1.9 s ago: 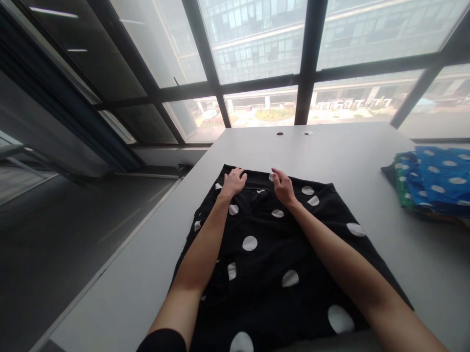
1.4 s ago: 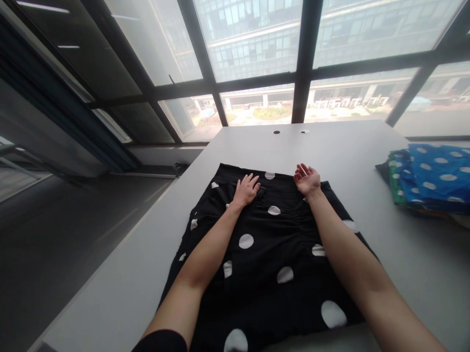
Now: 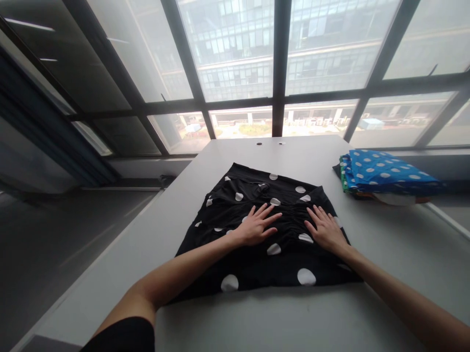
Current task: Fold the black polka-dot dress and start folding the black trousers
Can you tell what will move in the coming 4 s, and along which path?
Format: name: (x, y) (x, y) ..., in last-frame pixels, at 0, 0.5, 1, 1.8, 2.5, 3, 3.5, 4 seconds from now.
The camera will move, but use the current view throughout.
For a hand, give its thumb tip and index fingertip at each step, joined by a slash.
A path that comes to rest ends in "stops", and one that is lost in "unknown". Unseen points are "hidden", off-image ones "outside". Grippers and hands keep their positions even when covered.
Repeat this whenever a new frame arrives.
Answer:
left hand: (275, 229)/(280, 213) (232, 195)/(231, 188) (267, 223)/(269, 207) (267, 223)/(268, 208) unknown
right hand: (306, 221)/(307, 208) (307, 221)/(307, 208) (289, 210)/(289, 197) (297, 193)/(298, 187) (313, 198)/(314, 191) (317, 235)/(313, 219) (342, 221)/(338, 219) (335, 227)/(332, 220)

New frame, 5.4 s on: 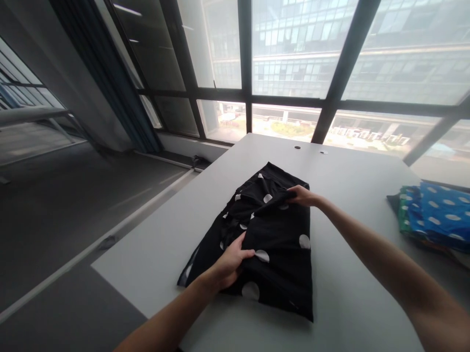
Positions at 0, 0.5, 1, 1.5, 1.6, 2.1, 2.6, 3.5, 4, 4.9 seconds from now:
black polka-dot dress: (263, 240) (254, 234) (248, 236) (253, 235) (253, 235) (253, 235) (253, 233) (268, 238) (271, 242) (276, 245)
left hand: (260, 255)/(260, 231) (234, 231)/(236, 213) (223, 226)/(221, 215) (246, 220)/(250, 211) (260, 224)/(264, 211) (265, 231)/(269, 214) (265, 231)/(267, 215) (277, 215)/(279, 204) (291, 224)/(295, 210) outside/(282, 296)
right hand: (285, 202)/(283, 197) (259, 169)/(263, 170) unknown

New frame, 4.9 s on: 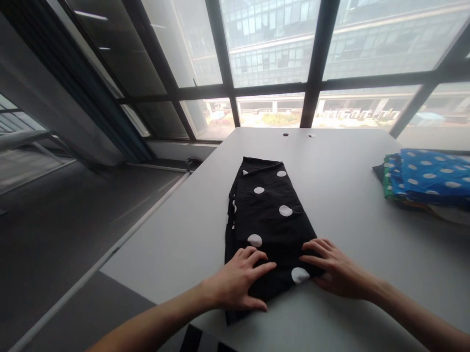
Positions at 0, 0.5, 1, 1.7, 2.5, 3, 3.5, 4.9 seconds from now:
black polka-dot dress: (268, 225) (267, 224) (277, 237) (272, 208) (273, 202) (272, 197) (273, 200) (271, 202)
left hand: (265, 318)/(277, 267) (227, 282)/(261, 265) (235, 293)/(255, 293) (249, 180)/(244, 180) (246, 176)/(245, 172) (296, 203)/(308, 198) (295, 208)/(297, 197) (275, 186)/(274, 180)
right hand: (317, 272)/(298, 262) (324, 256)/(306, 254) (348, 273)/(331, 271) (293, 187)/(295, 188) (294, 177)/(294, 176) (317, 198)/(315, 199) (307, 219)/(308, 207) (292, 197)/(298, 188)

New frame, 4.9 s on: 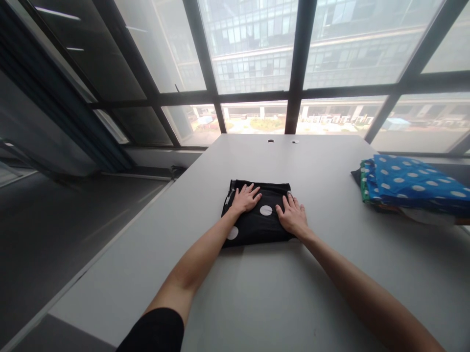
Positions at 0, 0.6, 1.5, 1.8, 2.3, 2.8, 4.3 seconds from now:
black polka-dot dress: (258, 212) (254, 213) (275, 241) (280, 237) (288, 239) (287, 236) (417, 181)
left hand: (261, 196)/(260, 189) (271, 214)/(277, 202) (297, 240)/(296, 219) (298, 238)/(303, 218) (307, 237)/(305, 216) (305, 238)/(305, 218) (282, 224)/(283, 213)
right hand: (278, 206)/(284, 196) (278, 206)/(285, 196) (299, 222)/(289, 208) (320, 205)/(316, 196) (324, 212)/(312, 220) (313, 228)/(311, 219) (445, 165)/(448, 164)

